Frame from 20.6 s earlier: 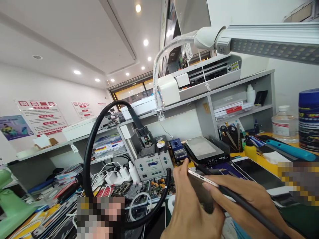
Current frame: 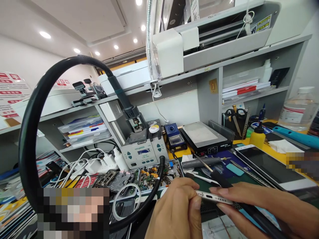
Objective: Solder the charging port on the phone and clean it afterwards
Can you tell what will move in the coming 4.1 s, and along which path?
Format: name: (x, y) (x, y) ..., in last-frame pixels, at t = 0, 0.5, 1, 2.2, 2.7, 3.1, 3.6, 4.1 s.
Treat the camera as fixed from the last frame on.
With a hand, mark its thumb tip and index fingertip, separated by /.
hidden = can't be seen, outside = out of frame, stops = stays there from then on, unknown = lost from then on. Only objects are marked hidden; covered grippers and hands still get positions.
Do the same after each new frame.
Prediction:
white and silver smartphone: hidden hidden (211, 197) (217, 208) stops
black pen-shaped soldering iron: hidden hidden (244, 201) (301, 193) (249, 173) (242, 178) stops

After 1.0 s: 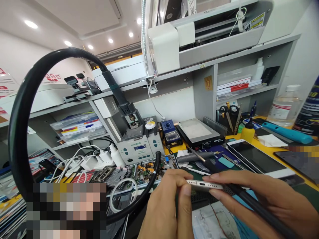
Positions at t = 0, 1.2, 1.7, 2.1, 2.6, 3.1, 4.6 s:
white and silver smartphone: (203, 188) (209, 198) stops
black pen-shaped soldering iron: (232, 188) (280, 178) (238, 164) (232, 169) (231, 169) (231, 170) (235, 168)
right hand: (216, 189)/(212, 178) (246, 179)/(224, 169) (218, 167)/(225, 175) (218, 168)/(223, 178) (219, 171)/(223, 179) (217, 168)/(224, 181) (217, 176)/(222, 181)

